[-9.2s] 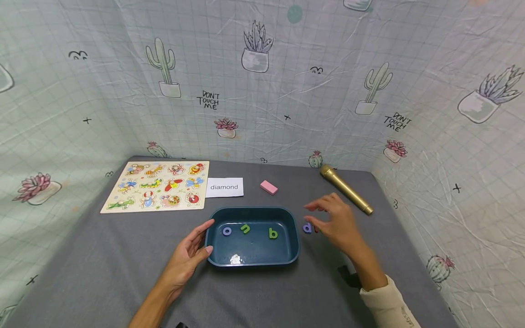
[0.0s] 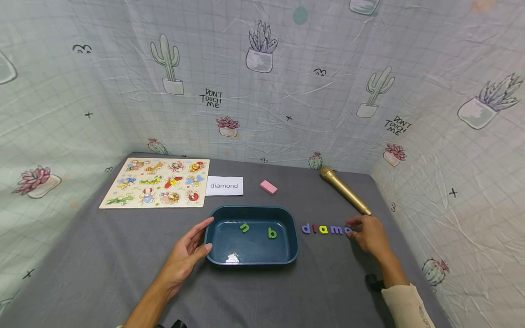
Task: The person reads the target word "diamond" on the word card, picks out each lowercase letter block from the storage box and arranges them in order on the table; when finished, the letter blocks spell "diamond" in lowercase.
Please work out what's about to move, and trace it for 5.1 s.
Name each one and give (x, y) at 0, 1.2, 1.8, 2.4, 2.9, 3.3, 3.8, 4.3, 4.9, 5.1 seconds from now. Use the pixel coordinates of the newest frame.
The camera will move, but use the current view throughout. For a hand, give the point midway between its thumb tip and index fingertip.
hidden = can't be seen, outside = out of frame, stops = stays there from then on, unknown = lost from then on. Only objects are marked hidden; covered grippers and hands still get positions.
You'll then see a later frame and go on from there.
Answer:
green letter n: (244, 228) (244, 228) (244, 228) (244, 228) (244, 228) (244, 228) (243, 239) stops
right hand: (346, 229) (282, 216) (254, 220) (241, 222) (244, 226) (241, 231) (239, 240) stops

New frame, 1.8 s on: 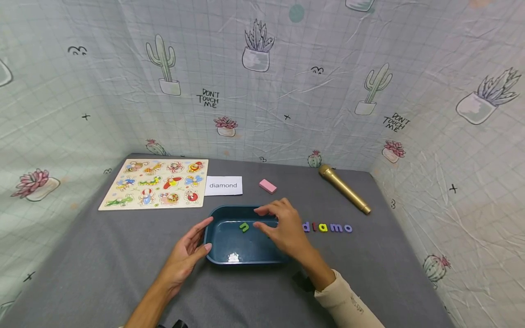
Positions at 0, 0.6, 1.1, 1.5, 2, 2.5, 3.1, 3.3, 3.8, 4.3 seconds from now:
green letter n: (244, 227) (244, 227) (244, 227) (243, 227) (242, 238) (244, 240) (244, 239) (244, 240) (242, 232) (241, 230)
right hand: (253, 219) (240, 221) (243, 225) (240, 231) (239, 240) (238, 242) (239, 240) (238, 241) (236, 233) (237, 231)

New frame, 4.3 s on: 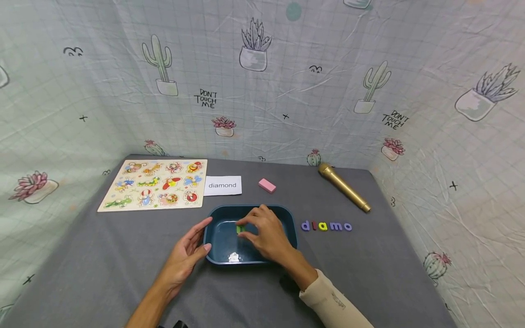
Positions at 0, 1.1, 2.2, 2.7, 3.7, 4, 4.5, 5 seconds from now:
green letter n: (240, 230) (273, 219) (314, 218) (332, 220) (357, 223) (360, 227) (361, 228) hidden
right hand: (236, 231) (269, 222) (311, 221) (330, 222) (355, 224) (357, 228) (357, 229) (354, 222)

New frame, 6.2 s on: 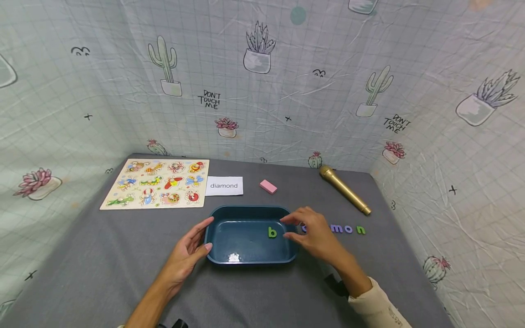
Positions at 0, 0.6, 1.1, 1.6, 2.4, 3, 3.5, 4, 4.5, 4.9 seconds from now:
green letter d (b-shaped): (272, 233) (272, 233) (272, 232) (266, 234) (255, 237) (255, 236) (260, 229) (273, 224) (289, 220) (303, 220)
right hand: (281, 230) (266, 234) (267, 234) (261, 236) (251, 237) (251, 238) (257, 232) (269, 227) (286, 223) (301, 222)

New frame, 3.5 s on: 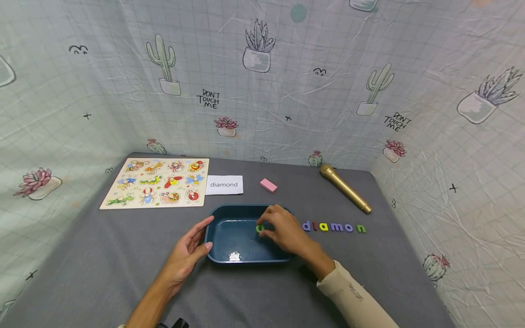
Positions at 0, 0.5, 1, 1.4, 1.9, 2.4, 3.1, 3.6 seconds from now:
green letter d (b-shaped): (260, 228) (273, 223) (289, 219) (303, 219) (322, 220) (338, 223) (364, 225) (374, 228)
right hand: (257, 231) (269, 226) (286, 222) (301, 221) (319, 224) (335, 226) (362, 227) (373, 230)

